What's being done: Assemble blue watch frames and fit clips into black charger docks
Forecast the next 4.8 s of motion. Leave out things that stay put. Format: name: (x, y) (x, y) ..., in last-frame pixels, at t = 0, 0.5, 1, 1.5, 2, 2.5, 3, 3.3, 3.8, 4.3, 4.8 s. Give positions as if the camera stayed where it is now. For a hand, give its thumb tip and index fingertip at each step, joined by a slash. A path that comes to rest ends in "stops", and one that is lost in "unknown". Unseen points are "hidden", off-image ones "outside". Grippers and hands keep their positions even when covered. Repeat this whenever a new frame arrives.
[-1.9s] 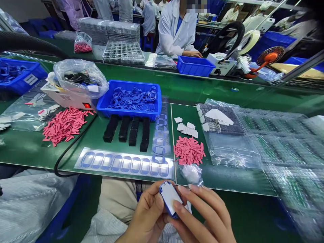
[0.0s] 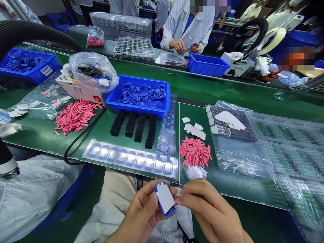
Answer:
blue watch frame with screen and white backing: (165, 198) (165, 196) (166, 195) (168, 198) (173, 202) (173, 199) (177, 206) (179, 207) (177, 205) (164, 190) (134, 174)
small pink strip: (176, 205) (172, 206) (173, 206) (178, 204) (184, 208) (185, 201) hidden hidden hidden hidden hidden
left hand: (159, 193)/(166, 183) (158, 191)/(166, 181) (160, 192)/(166, 179) (159, 201)/(165, 180) (165, 211)/(166, 184) (169, 229)/(185, 210) (174, 225)/(192, 217) (178, 217)/(186, 205) (176, 194)/(188, 202) (159, 182)/(167, 183) (130, 169)/(135, 166)
right hand: (190, 201)/(177, 202) (190, 232)/(176, 211) (184, 220)/(174, 209) (175, 213)/(179, 193) (178, 220)/(183, 192) (181, 213)/(184, 198) (177, 213)/(181, 203) (180, 230)/(191, 191) (164, 210)/(173, 187) (168, 213)/(172, 170) (163, 183)/(161, 169)

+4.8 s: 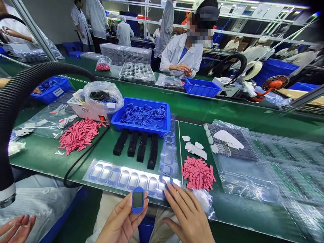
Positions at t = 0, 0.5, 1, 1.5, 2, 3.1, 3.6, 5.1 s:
blue watch frame with screen and white backing: (138, 200) (160, 180) (170, 186) (172, 190) (165, 173) outside outside (15, 242)
blue-rimmed clear watch lens: (166, 180) (166, 180) (166, 180) (170, 184) (174, 188) (101, 223) (21, 219) (27, 213)
left hand: (134, 194)/(139, 189) (158, 175)/(163, 173) (167, 181)/(171, 175) (170, 185)/(172, 176) (164, 170)/(167, 166) outside/(51, 235) outside (12, 242)/(21, 230)
right hand: (168, 210)/(165, 193) (181, 230)/(176, 216) (180, 202)/(180, 188) (175, 197)/(174, 184) (179, 195)/(175, 185) (107, 222)/(94, 220) (25, 209)/(16, 216) (30, 205)/(25, 210)

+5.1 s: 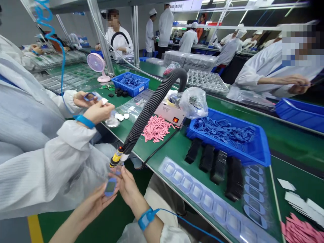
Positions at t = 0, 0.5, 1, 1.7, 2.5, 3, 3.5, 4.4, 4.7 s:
blue watch frame with screen and white backing: (111, 187) (117, 177) outside outside outside outside outside outside outside
blue-rimmed clear watch lens: (117, 170) (126, 209) (187, 241) outside outside outside outside outside outside
left hand: (110, 186)/(113, 180) (118, 178)/(119, 174) outside/(266, 235) outside outside outside outside outside outside
right hand: (123, 166)/(115, 167) (129, 204)/(121, 206) unknown

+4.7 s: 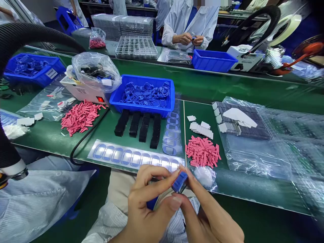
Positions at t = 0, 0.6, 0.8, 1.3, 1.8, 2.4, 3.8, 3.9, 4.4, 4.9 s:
blue watch frame with screen and white backing: (180, 182) (187, 208) (184, 208) (184, 198) (183, 192) (183, 199) (184, 192) (181, 189) (187, 198) (186, 199)
small pink strip: hidden (188, 204) hidden hidden hidden hidden hidden hidden hidden (177, 197)
left hand: (182, 200)/(181, 174) (193, 222)/(190, 200) (203, 227)/(191, 206) (174, 194)/(184, 196) (175, 195)/(178, 195) (180, 202)/(175, 199) (180, 194)/(181, 190) (179, 192)/(178, 191) (183, 200)/(184, 193) (182, 211)/(180, 181)
right hand: (179, 190)/(192, 173) (195, 208)/(189, 202) (191, 210)/(186, 205) (184, 200)/(184, 194) (183, 192)/(185, 183) (190, 200)/(188, 197) (184, 194)/(189, 193) (184, 195)/(185, 190) (198, 199)/(191, 194) (188, 212)/(194, 187)

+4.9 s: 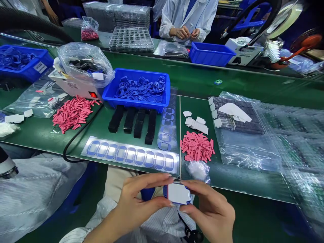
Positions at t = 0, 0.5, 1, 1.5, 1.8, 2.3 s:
blue watch frame with screen and white backing: (177, 194) (175, 192) (172, 209) (161, 186) (161, 186) (165, 181)
small pink strip: (168, 192) (168, 195) (172, 223) (165, 196) (164, 198) (167, 191)
left hand: (172, 205)/(171, 177) (171, 209)/(164, 164) (165, 196)/(182, 188) (156, 181)/(166, 174) (156, 182)/(166, 178) (161, 175)/(172, 172)
right hand: (178, 206)/(185, 182) (180, 197)/(175, 179) (177, 198)/(161, 186) (163, 210)/(163, 169) (158, 204)/(156, 171) (164, 208)/(162, 164)

